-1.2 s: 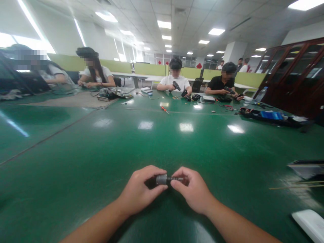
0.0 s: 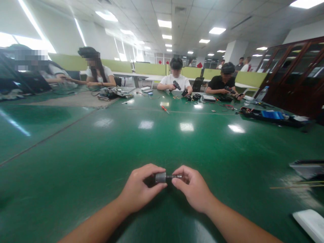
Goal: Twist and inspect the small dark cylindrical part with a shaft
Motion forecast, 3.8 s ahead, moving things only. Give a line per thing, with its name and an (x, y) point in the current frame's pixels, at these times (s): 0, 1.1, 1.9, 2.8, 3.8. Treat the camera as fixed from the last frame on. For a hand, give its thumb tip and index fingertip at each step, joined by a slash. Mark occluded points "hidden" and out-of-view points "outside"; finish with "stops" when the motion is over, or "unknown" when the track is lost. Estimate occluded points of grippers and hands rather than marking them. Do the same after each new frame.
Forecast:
small dark cylindrical metal part with a shaft: (164, 178) (163, 175) (162, 175) (161, 174) (77, 170)
left hand: (165, 183)/(166, 173) (164, 181)/(164, 171) (163, 181)/(164, 171) (163, 179)/(162, 170) (88, 176)/(88, 166)
right hand: (173, 181)/(173, 180) (174, 178)/(174, 176) (175, 176)/(175, 176) (175, 172)/(177, 173) (187, 159)/(186, 176)

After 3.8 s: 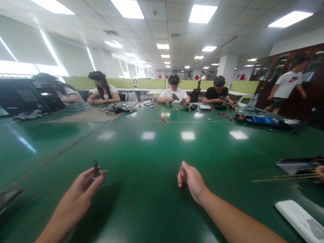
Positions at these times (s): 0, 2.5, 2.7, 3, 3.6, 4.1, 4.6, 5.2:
small dark cylindrical metal part with a shaft: (96, 172) hidden hidden hidden (141, 171) (161, 174) (166, 178) (166, 179)
right hand: (182, 161)/(183, 176) (162, 203)/(157, 200) (162, 204)/(157, 200) (162, 204)/(157, 200) (169, 185)/(169, 181) (174, 186)/(174, 165) (174, 186)/(170, 174) (171, 181)/(169, 180)

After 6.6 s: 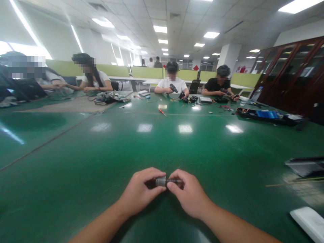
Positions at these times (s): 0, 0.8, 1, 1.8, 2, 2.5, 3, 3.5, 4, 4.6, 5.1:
small dark cylindrical metal part with a shaft: (164, 182) (164, 182) (164, 182) (164, 182) (163, 180) (163, 178) (162, 177) (161, 176) (160, 175) stops
left hand: (165, 187)/(168, 178) (164, 186)/(167, 178) (164, 187)/(167, 178) (164, 186)/(166, 177) (164, 185)/(166, 176) (164, 183)/(165, 174) (163, 183)/(164, 173) (162, 181)/(163, 172) (161, 181)/(162, 171) stops
right hand: (170, 184)/(170, 185) (170, 185)/(169, 186) (171, 185)/(170, 186) (171, 184)/(169, 185) (170, 184)/(170, 185) (172, 182)/(172, 183) (172, 179)/(172, 180) (173, 177)/(173, 179) unknown

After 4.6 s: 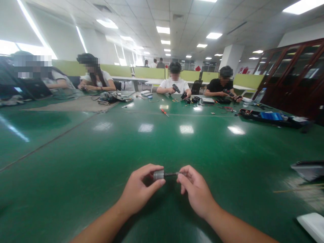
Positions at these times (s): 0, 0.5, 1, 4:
right hand: (178, 174)/(178, 178) (179, 173)/(179, 177) (180, 172)/(180, 177) (169, 216)/(157, 214)

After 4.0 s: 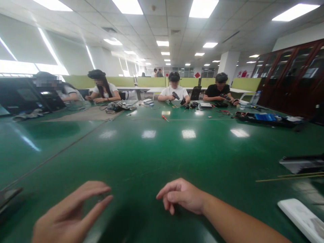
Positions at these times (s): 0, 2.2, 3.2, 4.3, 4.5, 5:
small dark cylindrical metal part with a shaft: hidden (99, 169) (171, 172) stops
right hand: (165, 198)/(157, 200) (164, 201)/(159, 197) (177, 178)/(174, 170) (174, 176)/(175, 176) stops

